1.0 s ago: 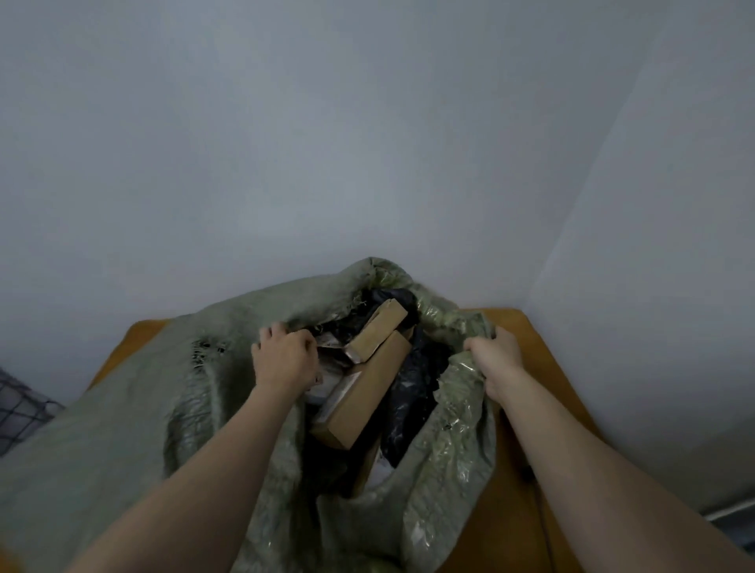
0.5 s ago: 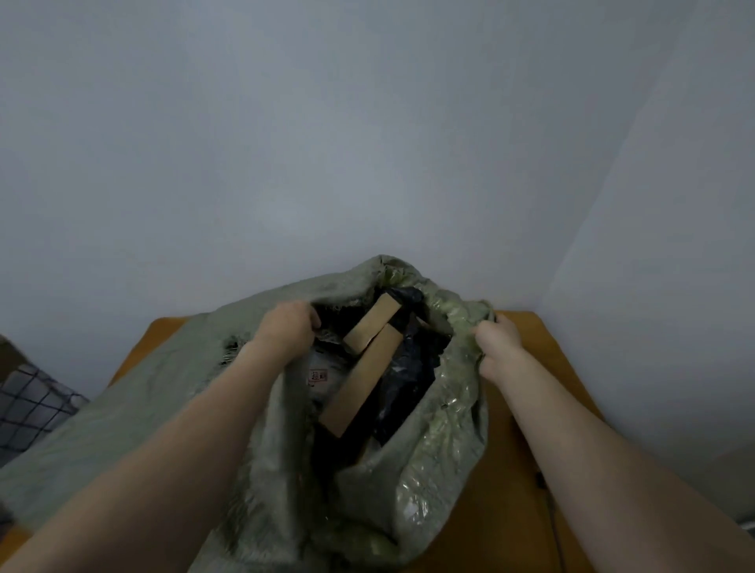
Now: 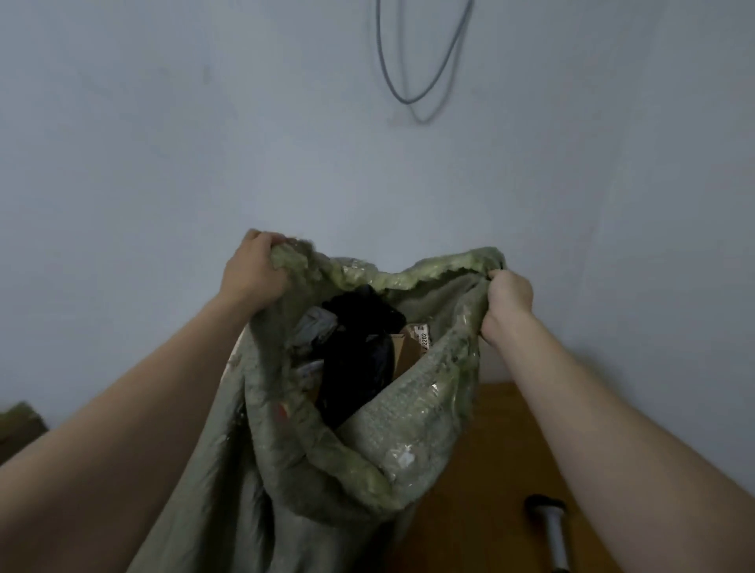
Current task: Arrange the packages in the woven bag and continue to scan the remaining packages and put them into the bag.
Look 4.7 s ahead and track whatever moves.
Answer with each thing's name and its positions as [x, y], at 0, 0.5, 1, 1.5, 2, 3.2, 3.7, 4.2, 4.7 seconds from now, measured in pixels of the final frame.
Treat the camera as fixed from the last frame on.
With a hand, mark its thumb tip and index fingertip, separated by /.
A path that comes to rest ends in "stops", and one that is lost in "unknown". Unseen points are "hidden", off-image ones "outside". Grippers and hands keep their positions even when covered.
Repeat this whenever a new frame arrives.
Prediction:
green woven bag: [330, 431] [340, 359] [364, 368] [385, 402] [386, 392] [398, 383] [385, 373] [360, 386] [360, 387]
left hand: [275, 269]/[278, 236] [274, 168]/[282, 127] [321, 203]/[337, 195] [438, 402]/[414, 374] [410, 280]/[398, 277] [406, 299]/[380, 290] [390, 294]/[392, 266] [348, 289]/[343, 244] [342, 275]/[345, 261]
right hand: [487, 285]/[475, 272] [479, 163]/[479, 168] [467, 193]/[461, 192] [503, 232]/[502, 239] [479, 240]/[474, 249] [452, 294]/[462, 292] [444, 223]/[427, 231] [381, 285]/[388, 257] [380, 284]/[385, 264]

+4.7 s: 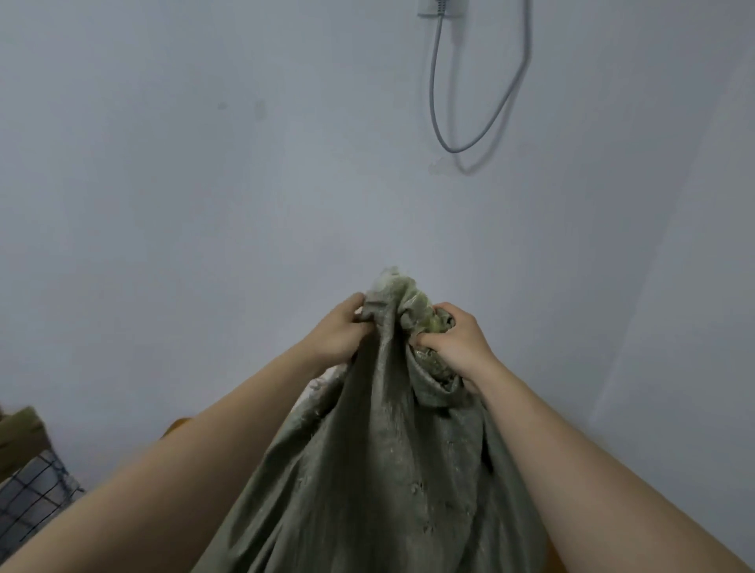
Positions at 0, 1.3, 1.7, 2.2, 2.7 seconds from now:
green woven bag: [383, 455] [361, 394] [365, 382] [378, 430] [378, 449]
left hand: [375, 326]/[379, 311] [388, 215]/[386, 174] [375, 205]/[371, 162] [380, 343]/[375, 302] [393, 362]/[388, 344]
right hand: [414, 339]/[420, 318] [377, 221]/[404, 209] [377, 209]/[399, 198] [384, 338]/[392, 315] [388, 382]/[416, 351]

